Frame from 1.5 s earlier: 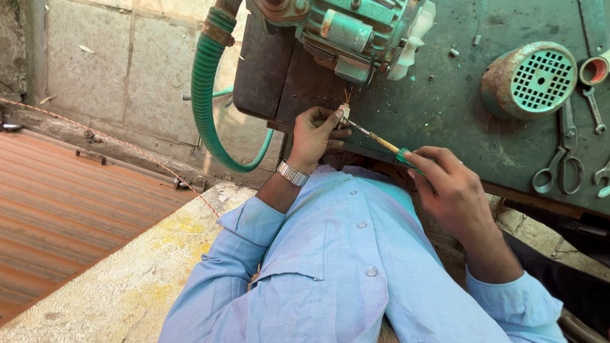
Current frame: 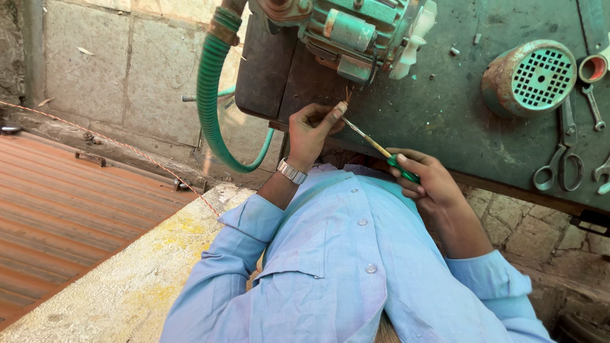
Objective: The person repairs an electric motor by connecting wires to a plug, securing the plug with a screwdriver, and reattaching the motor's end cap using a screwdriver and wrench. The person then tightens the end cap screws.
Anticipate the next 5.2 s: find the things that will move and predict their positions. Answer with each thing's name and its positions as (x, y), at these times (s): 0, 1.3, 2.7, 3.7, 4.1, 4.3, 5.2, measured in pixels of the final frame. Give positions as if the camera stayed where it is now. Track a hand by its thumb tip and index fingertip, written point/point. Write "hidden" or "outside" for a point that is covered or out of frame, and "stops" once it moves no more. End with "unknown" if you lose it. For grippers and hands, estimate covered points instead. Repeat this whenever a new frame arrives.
green-handled screwdriver: (383, 152) (471, 84) (463, 54) (376, 86) (373, 75) (373, 78) (379, 105)
left hand: (339, 114)/(339, 114) (322, 117)/(319, 115) (276, 16)/outside (275, 15)/outside (276, 12)/outside (275, 17)/outside outside
right hand: (401, 159)/(388, 154) (460, 123)/(468, 108) (453, 78)/(459, 82) (369, 147)/(364, 133) (359, 120)/(358, 124) (358, 127)/(360, 126) (394, 183)/(380, 156)

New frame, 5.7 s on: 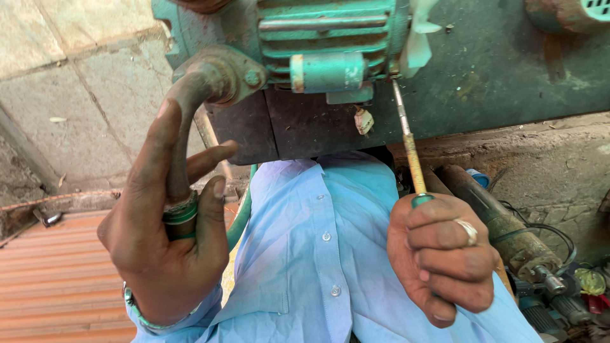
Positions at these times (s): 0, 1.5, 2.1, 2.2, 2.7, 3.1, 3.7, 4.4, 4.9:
green-handled screwdriver: (417, 173) outside outside outside outside outside outside outside outside
green electric pump motor with hoses: (322, 33) (311, 24) (309, 57) (306, 59) (320, 64) (315, 60) (325, 34) (341, 47) (352, 38)
left hand: (206, 166)/(163, 112) (235, 192)/(219, 217) (253, 203)/(236, 202) (250, 200)/(235, 197) (250, 210)/(237, 206) (249, 206)/(229, 204) (249, 196)/(228, 220) (262, 180)/(178, 152) (293, 199)/(263, 148)
right hand: (452, 315)/(429, 271) (456, 2)/outside (403, 53)/outside (398, 58)/outside (399, 68)/outside (400, 74)/outside (428, 41)/outside (527, 134)/(497, 120) (590, 100)/(586, 87)

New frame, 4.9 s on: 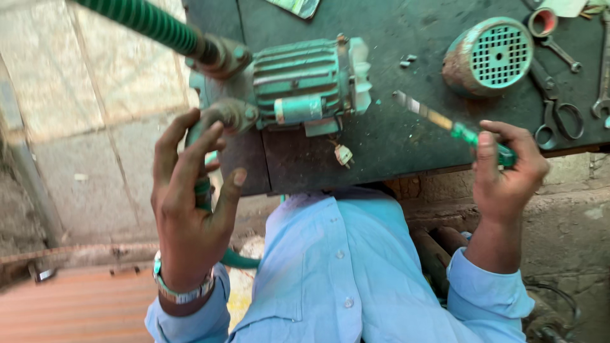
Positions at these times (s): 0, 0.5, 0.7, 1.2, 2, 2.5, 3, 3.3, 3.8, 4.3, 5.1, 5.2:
green-handled screwdriver: (453, 128) (443, 97) (446, 83) stops
green electric pump motor with hoses: (295, 81) (316, 86) (313, 95) (316, 106) (316, 106) (316, 106) (316, 106) (316, 106) (315, 103) stops
perforated motor end cap: (489, 57) (489, 57) (485, 60) (503, 76) (436, 126) (439, 140) (436, 128) (407, 93) (380, 76) stops
left hand: (240, 169)/(219, 126) (255, 166)/(216, 128) (238, 171)/(203, 150) (336, 175)/(313, 167) (441, 212)/(453, 205) (447, 200)/(446, 184) (424, 196)/(423, 183) (249, 225)/(209, 228) (246, 187)/(200, 174) (243, 183)/(195, 168) (236, 182)/(197, 172) (238, 183)/(199, 173)
right hand: (485, 133)/(486, 126) (455, 123)/(477, 108) (470, 100)/(528, 42) (556, 146)/outside (464, 212)/(518, 100) (427, 217)/(536, 153) (435, 213)/(499, 104) (407, 161)/(451, 77) (387, 142)/(406, 55) (382, 137)/(395, 53) (366, 132)/(394, 59) (366, 132)/(394, 57)

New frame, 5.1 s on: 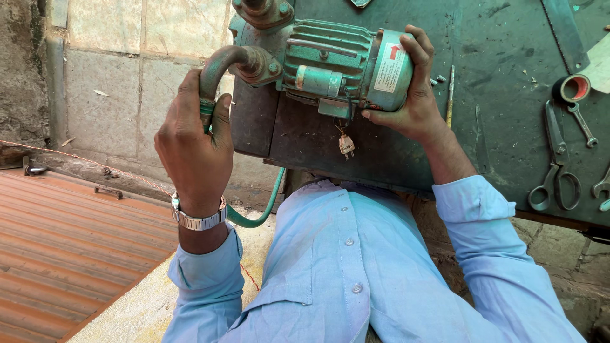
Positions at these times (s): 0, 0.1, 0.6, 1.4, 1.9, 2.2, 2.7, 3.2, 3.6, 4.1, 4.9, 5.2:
perforated motor end cap: (389, 71) (388, 71) (387, 74) (392, 70) (388, 73) (407, 103) (404, 133) stops
left hand: (226, 94)/(194, 68) (227, 94)/(196, 68) (216, 98)/(189, 69) (210, 112)/(182, 87) (212, 114)/(184, 86) (213, 106)/(189, 78) (209, 108)/(185, 82) (211, 110)/(185, 87) (210, 114)/(182, 88) stops
right hand: (361, 114)/(404, 44) (361, 113)/(405, 42) (361, 117)/(400, 45) (375, 119)/(396, 25) (365, 121)/(391, 36) (383, 145)/(413, 69) (405, 119)/(414, 72) (377, 33)/(378, 38) (375, 35)/(373, 37) (376, 33)/(375, 37) (376, 34)/(374, 38) (404, 30)/(405, 23)

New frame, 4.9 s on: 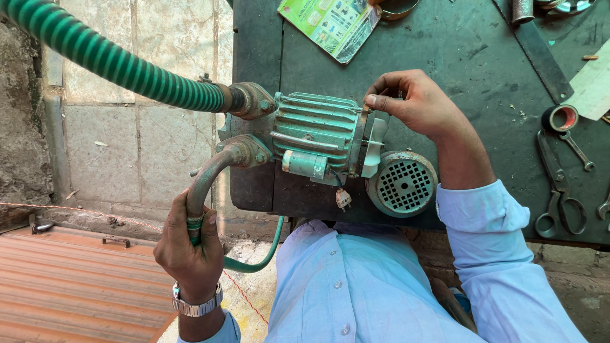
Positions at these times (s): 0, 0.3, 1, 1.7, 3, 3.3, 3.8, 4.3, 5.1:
green electric pump motor with hoses: (314, 131) (314, 131) (314, 129) (310, 133) (315, 129) (306, 135) (306, 143) (306, 136) (312, 136)
perforated motor end cap: (402, 183) (402, 183) (431, 177) (394, 187) (402, 181) (427, 167) (389, 161) (389, 143) (382, 143)
left hand: (212, 208)/(182, 189) (212, 208)/(182, 189) (210, 204)/(180, 186) (212, 205)/(184, 186) (207, 208)/(182, 189) (202, 214)/(180, 194) (203, 224)/(176, 206) (203, 224)/(177, 208) (211, 215)/(196, 211)
right hand: (368, 102)/(366, 102) (395, 103)/(396, 91) (404, 208)/(445, 135) (377, 205)/(396, 150) (377, 212)/(396, 145) (402, 204)/(453, 131) (369, 202)/(411, 124) (373, 181)/(410, 107) (370, 181)/(404, 103)

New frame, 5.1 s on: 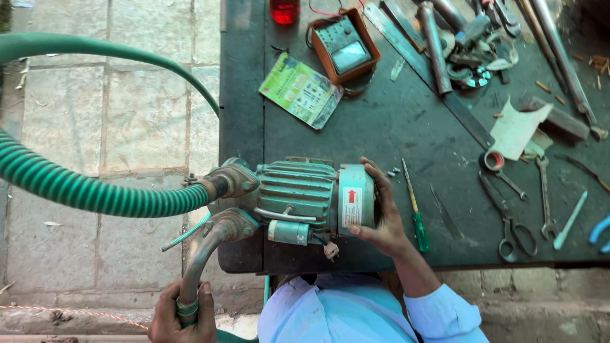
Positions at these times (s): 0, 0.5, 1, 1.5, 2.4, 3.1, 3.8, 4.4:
green electric pump motor with hoses: (295, 198) (295, 202) (297, 200) (295, 201) (298, 196) (301, 196) (303, 193) (306, 192)
left hand: (206, 283)/(191, 281) (203, 293)/(190, 291) (206, 292)/(193, 291) (205, 292)/(193, 289) (209, 282)/(196, 281) (212, 278)/(199, 280) (215, 266)/(202, 269) (221, 257)/(208, 265)
right hand: (352, 232)/(368, 167) (349, 236)/(365, 171) (355, 236)/(371, 172) (347, 237)/(364, 172) (349, 231)/(366, 173) (351, 225)/(370, 177) (357, 216)/(369, 171) (348, 218)/(371, 174)

